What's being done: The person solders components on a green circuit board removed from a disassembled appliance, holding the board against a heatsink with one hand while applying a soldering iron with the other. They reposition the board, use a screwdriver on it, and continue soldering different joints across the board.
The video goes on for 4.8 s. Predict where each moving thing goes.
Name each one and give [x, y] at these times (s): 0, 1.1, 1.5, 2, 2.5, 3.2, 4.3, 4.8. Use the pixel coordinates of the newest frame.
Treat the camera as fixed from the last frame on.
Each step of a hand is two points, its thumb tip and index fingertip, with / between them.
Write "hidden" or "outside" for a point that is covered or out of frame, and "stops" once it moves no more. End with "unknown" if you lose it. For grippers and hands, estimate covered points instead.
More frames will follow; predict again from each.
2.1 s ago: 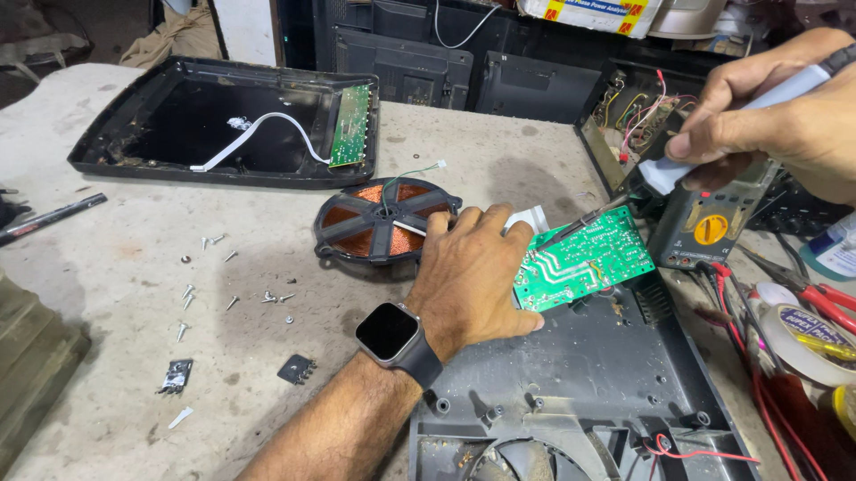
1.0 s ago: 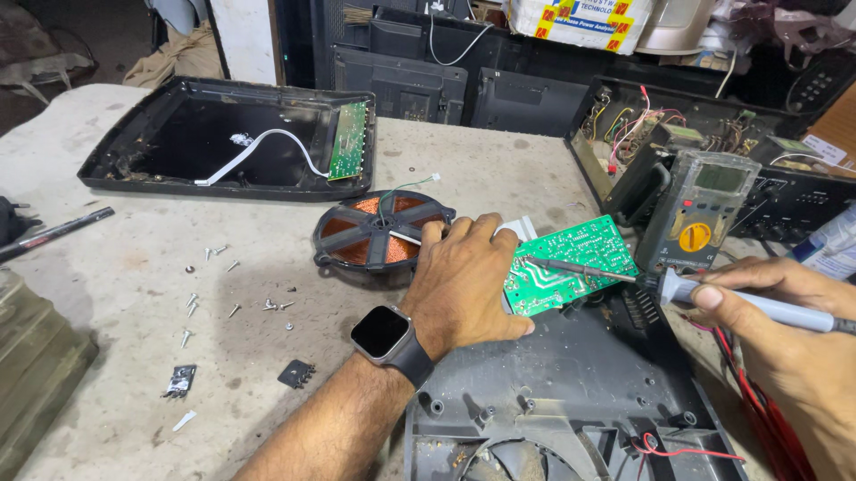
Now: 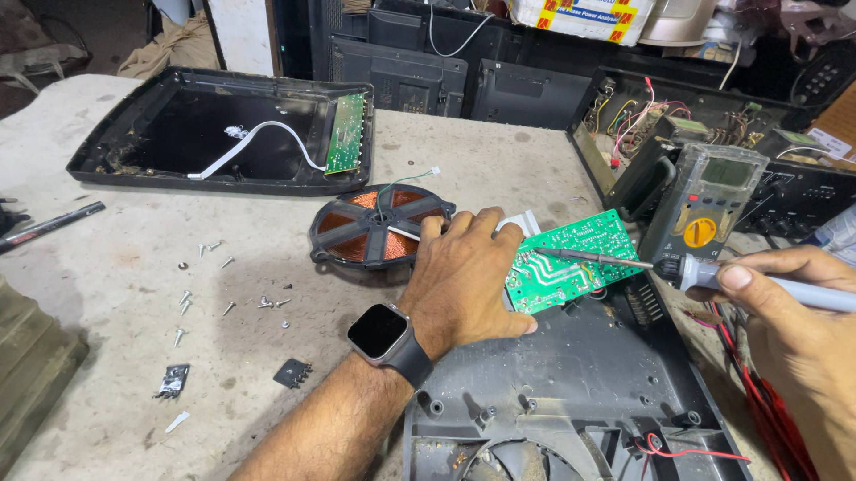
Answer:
soldering iron with gray-blue handle: [698, 273] [655, 175] [684, 230] [664, 186] [755, 234] [698, 234] [677, 240] [686, 216]
right hand: [734, 277]/[745, 286] [679, 152]/[687, 147] [719, 227]/[720, 221] [678, 135]/[698, 131] [782, 219]/[779, 228] [735, 218]/[733, 226] [711, 246]/[706, 231] [722, 207]/[724, 204]

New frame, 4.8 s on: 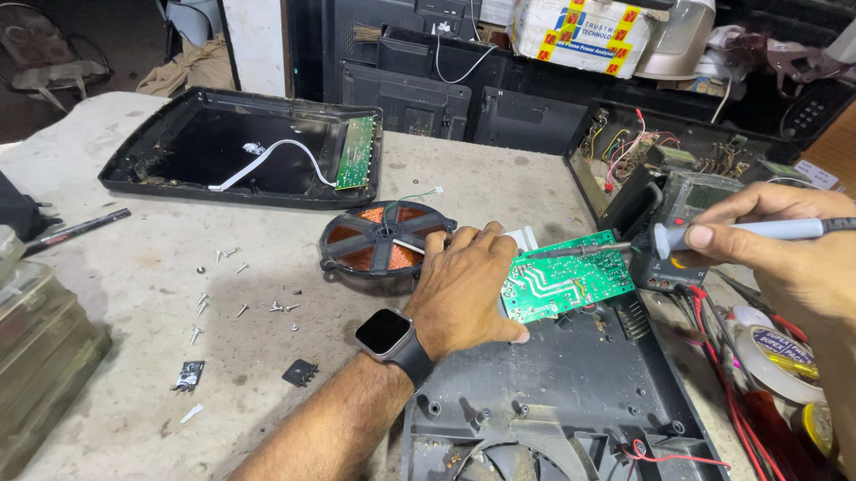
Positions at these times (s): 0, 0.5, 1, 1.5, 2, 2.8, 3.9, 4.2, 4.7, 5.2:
soldering iron with gray-blue handle: [670, 239] [681, 248] [680, 244] [742, 264] [751, 285] [699, 287] [677, 229] [656, 216] [654, 257] [637, 342]
left hand: [522, 342]/[502, 254] [522, 347]/[504, 254] [523, 347]/[506, 253] [523, 354]/[512, 254] [524, 339]/[528, 251] [524, 341]/[526, 250] [523, 338]/[521, 255] [522, 341]/[511, 260] [518, 343]/[503, 258] [519, 341]/[503, 253]
right hand: [702, 232]/[704, 230] [716, 239]/[714, 242] [717, 236]/[716, 238] [781, 263]/[771, 270] [787, 283]/[785, 288] [742, 285]/[739, 293] [703, 204]/[707, 220] [683, 186]/[685, 194] [681, 240]/[685, 244] [658, 369]/[671, 351]

